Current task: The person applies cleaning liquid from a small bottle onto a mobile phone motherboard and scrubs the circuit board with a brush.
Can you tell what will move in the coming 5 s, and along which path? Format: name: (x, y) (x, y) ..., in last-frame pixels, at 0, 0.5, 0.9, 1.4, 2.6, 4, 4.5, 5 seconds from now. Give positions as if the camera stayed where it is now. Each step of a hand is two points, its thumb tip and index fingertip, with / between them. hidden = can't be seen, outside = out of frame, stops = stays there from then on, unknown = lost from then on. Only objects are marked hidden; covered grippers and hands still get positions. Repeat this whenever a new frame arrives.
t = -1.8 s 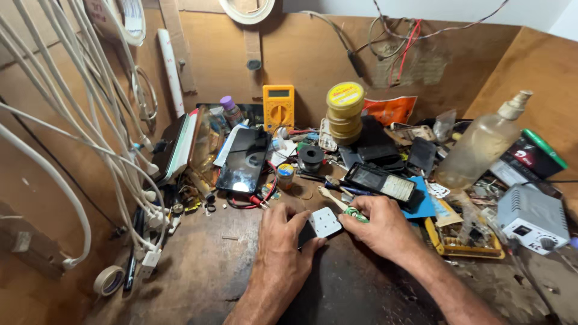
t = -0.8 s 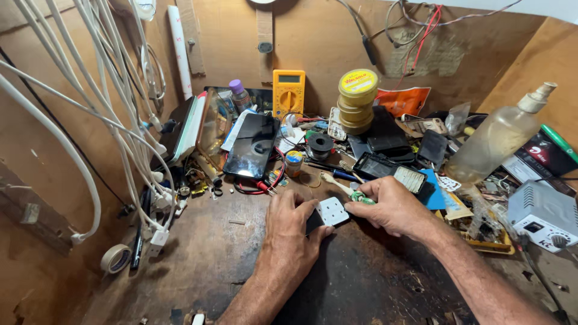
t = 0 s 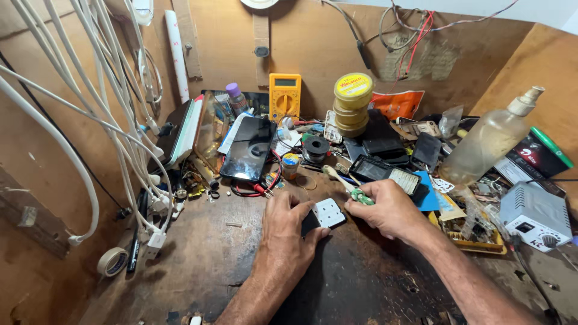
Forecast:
green and white toothbrush: (354, 191) (354, 191) (353, 193) (354, 192) (357, 215) (335, 196) (338, 195) (343, 213)
right hand: (346, 204)/(353, 213) (346, 206)/(347, 211) (345, 207)/(349, 213) (346, 206)/(351, 211) (360, 226)/(346, 204) (341, 210)/(333, 193) (343, 204)/(335, 187) (348, 223)/(338, 201)

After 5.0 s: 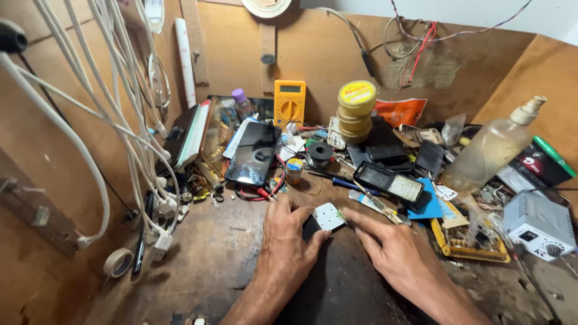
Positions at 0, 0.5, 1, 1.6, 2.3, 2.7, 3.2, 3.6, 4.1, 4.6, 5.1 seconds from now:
green and white toothbrush: (344, 217) (334, 210) (341, 204) (336, 207) (336, 204) (339, 212) (335, 209) (354, 195) (341, 196) stops
right hand: (349, 227)/(339, 205) (350, 226)/(333, 200) (352, 217)/(345, 203) (347, 216)/(340, 198) (348, 214)/(340, 196) (347, 224)/(339, 202) (351, 218)/(340, 198) (362, 209)/(365, 191) (346, 211)/(342, 215) (344, 211)/(340, 216) (338, 214)/(340, 222)

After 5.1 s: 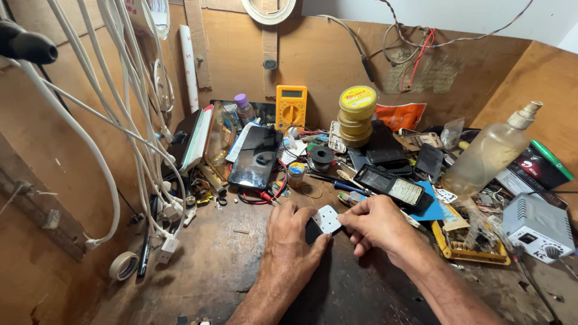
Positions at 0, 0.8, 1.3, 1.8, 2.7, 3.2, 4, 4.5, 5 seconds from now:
left hand: (326, 238)/(314, 212) (327, 238)/(308, 194) (328, 236)/(307, 191) (327, 238)/(307, 195) stops
right hand: (342, 220)/(343, 227) (341, 217)/(346, 223) (341, 215)/(346, 223) (341, 218)/(348, 221) (336, 210)/(341, 218) (335, 211)/(342, 218) (337, 203)/(338, 214) (335, 205)/(342, 214) (332, 206)/(341, 211)

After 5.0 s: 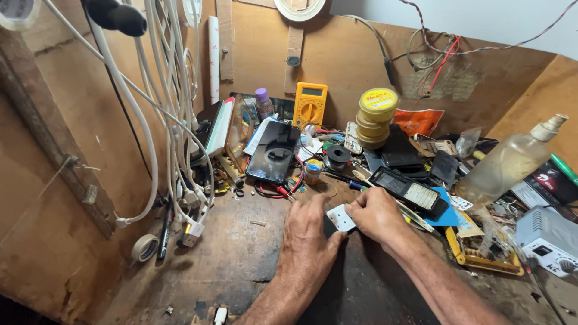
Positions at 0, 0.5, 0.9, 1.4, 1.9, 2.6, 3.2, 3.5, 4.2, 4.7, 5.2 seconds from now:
left hand: (342, 235)/(328, 196) (341, 235)/(328, 197) (342, 236)/(328, 197) (338, 236)/(326, 193) (339, 236)/(321, 185) (340, 234)/(320, 186) (343, 231)/(319, 177) (341, 232)/(316, 183) (340, 232)/(315, 185) stops
right hand: (347, 208)/(355, 213) (346, 209)/(354, 206) (344, 214)/(353, 211) (345, 211)/(354, 211) (345, 210)/(357, 212) (347, 206)/(354, 205) (344, 207)/(352, 208) (346, 207)/(352, 210) (346, 216)/(348, 212) (350, 214)/(351, 204) (346, 222)/(352, 219)

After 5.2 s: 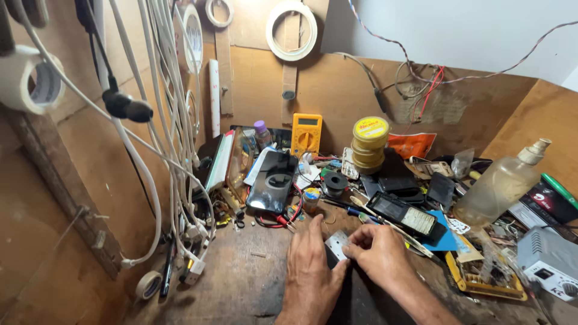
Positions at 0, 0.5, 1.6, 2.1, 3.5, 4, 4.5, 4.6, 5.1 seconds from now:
green and white toothbrush: (417, 275) (417, 275) (417, 275) (407, 241) (364, 253) (360, 239) (357, 236) (359, 244) (359, 239)
left hand: (343, 263)/(317, 215) (341, 266)/(312, 213) (340, 266)/(335, 248) stops
right hand: (346, 248)/(352, 245) (350, 246)/(351, 243) (378, 265)/(370, 250) (409, 245)/(406, 247) (373, 279)/(353, 242) (377, 272)/(364, 238) (379, 275)/(358, 244) (385, 279)/(364, 251) (378, 274)/(355, 239)

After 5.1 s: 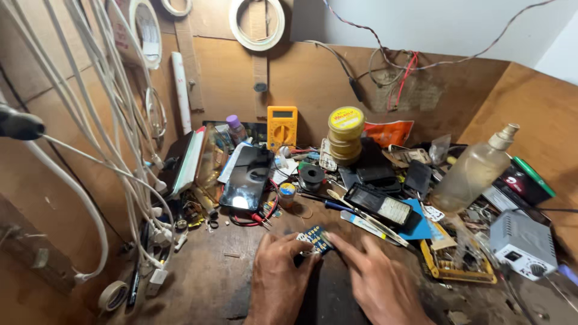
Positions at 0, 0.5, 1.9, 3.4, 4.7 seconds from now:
green and white toothbrush: (328, 239) (319, 229) (336, 233) (336, 227) (342, 227)
phone circuit board with white keypad sheet: (313, 241) (316, 243) (324, 238) (323, 231) (328, 229)
left hand: (318, 260)/(312, 247) (318, 264)/(314, 254) (327, 253)/(316, 236) stops
right hand: (357, 268)/(334, 234) (347, 257)/(328, 235) (353, 262)/(336, 230) (360, 253)/(346, 229) (363, 252)/(350, 232)

